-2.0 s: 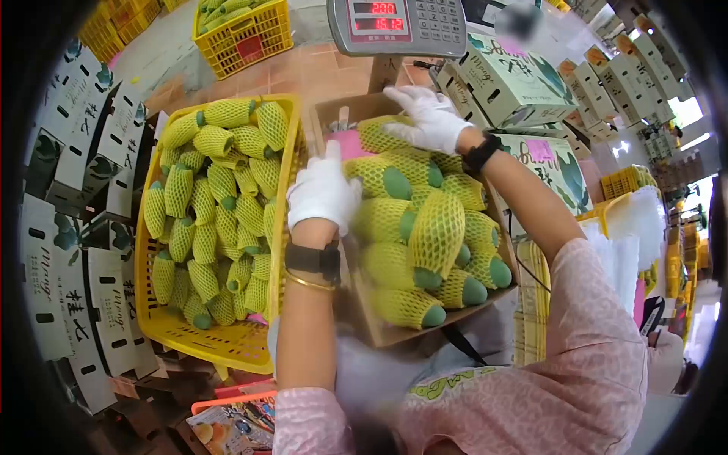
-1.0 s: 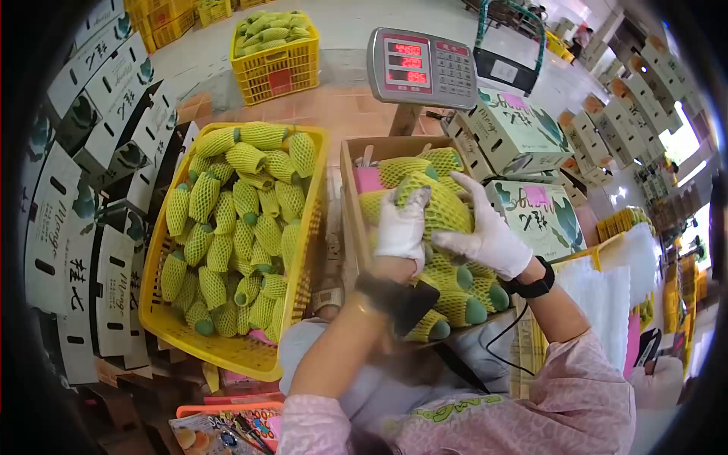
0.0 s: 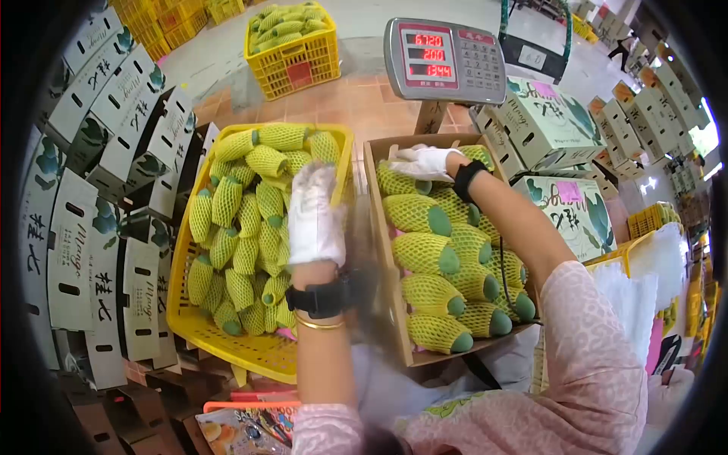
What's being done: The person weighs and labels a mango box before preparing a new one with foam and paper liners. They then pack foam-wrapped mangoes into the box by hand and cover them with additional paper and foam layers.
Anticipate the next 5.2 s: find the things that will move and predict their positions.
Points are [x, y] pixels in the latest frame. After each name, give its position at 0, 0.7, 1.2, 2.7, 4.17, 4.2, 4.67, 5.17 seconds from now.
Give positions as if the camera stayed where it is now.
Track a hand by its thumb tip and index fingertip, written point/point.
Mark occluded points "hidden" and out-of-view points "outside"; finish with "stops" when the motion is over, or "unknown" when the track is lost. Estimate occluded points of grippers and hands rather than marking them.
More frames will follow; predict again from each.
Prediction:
mango in yellow foam net: [399, 179] [418, 182] [418, 182] [411, 178] [389, 172] [390, 171] [405, 177] [405, 177]
left hand: [318, 169]/[319, 161] [264, 209]/[258, 185] [366, 175]/[376, 143] [416, 189]/[425, 172] [440, 178]/[451, 157] [440, 177]/[450, 152] [311, 292]/[302, 251] outside
right hand: [396, 168]/[400, 150] [551, 312]/[551, 308] [563, 230]/[558, 218] [457, 178]/[455, 161] [472, 173]/[465, 151] [475, 169]/[468, 147] [479, 180]/[483, 155] [491, 236]/[488, 207]

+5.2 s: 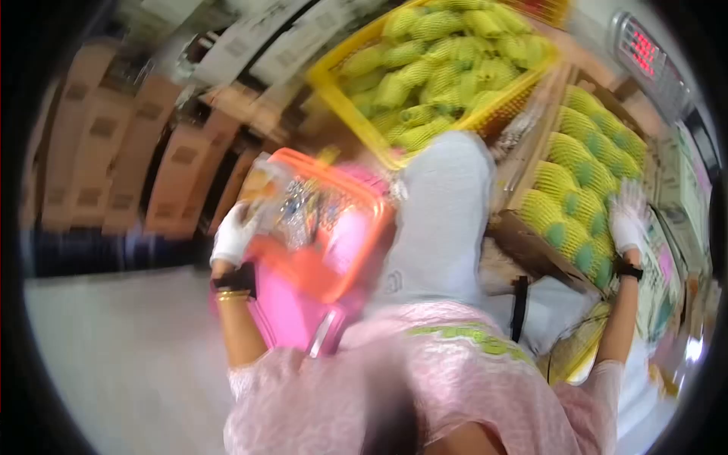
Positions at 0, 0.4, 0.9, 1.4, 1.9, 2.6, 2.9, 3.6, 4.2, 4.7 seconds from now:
pink paper sheet: [293, 309] [255, 314] [253, 311] [260, 327] [619, 151] [602, 194] [618, 200] [623, 210] [625, 217] [625, 217]
left hand: [256, 216]/[249, 203] [267, 276]/[259, 284] [266, 280]/[267, 286] [229, 269]/[229, 265] [600, 15]/[600, 13] [550, 161]/[551, 120] [547, 153]/[556, 115] [546, 156]/[557, 134] [581, 117]/[586, 98] [558, 108]/[564, 92]
right hand: [612, 200]/[623, 178] [657, 230]/[664, 212] [656, 281]/[662, 259] [541, 309]/[558, 267] [644, 209]/[641, 164] [615, 251]/[631, 232] [630, 239]/[634, 224] [664, 197]/[666, 185] [600, 425]/[601, 431] [582, 413]/[586, 415]

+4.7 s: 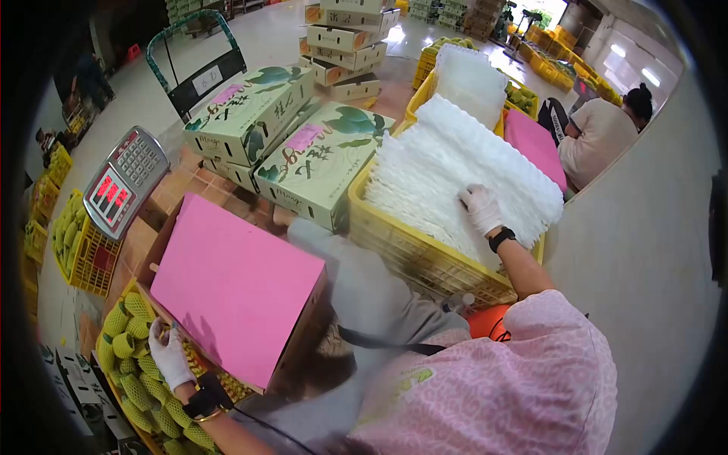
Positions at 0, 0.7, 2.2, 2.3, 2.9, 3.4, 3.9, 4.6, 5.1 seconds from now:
white foam mesh sheet: [466, 182] [466, 175] [441, 113] [377, 113] [216, 277] [193, 229] [211, 265] [212, 284] [217, 284]
left hand: [172, 330]/[158, 317] [177, 330]/[166, 317] [237, 291]/[187, 252] [293, 257]/[219, 212] [205, 336]/[176, 339] [179, 321]/[159, 312] [213, 351]/[181, 352] [267, 340]/[226, 338] [285, 343]/[249, 341]
right hand: [463, 204]/[464, 197] [480, 176]/[487, 168] [460, 98]/[461, 95] [385, 108]/[389, 103] [204, 288]/[198, 268] [178, 204]/[162, 187] [231, 208]/[222, 183] [185, 320]/[162, 300] [172, 304]/[148, 288]

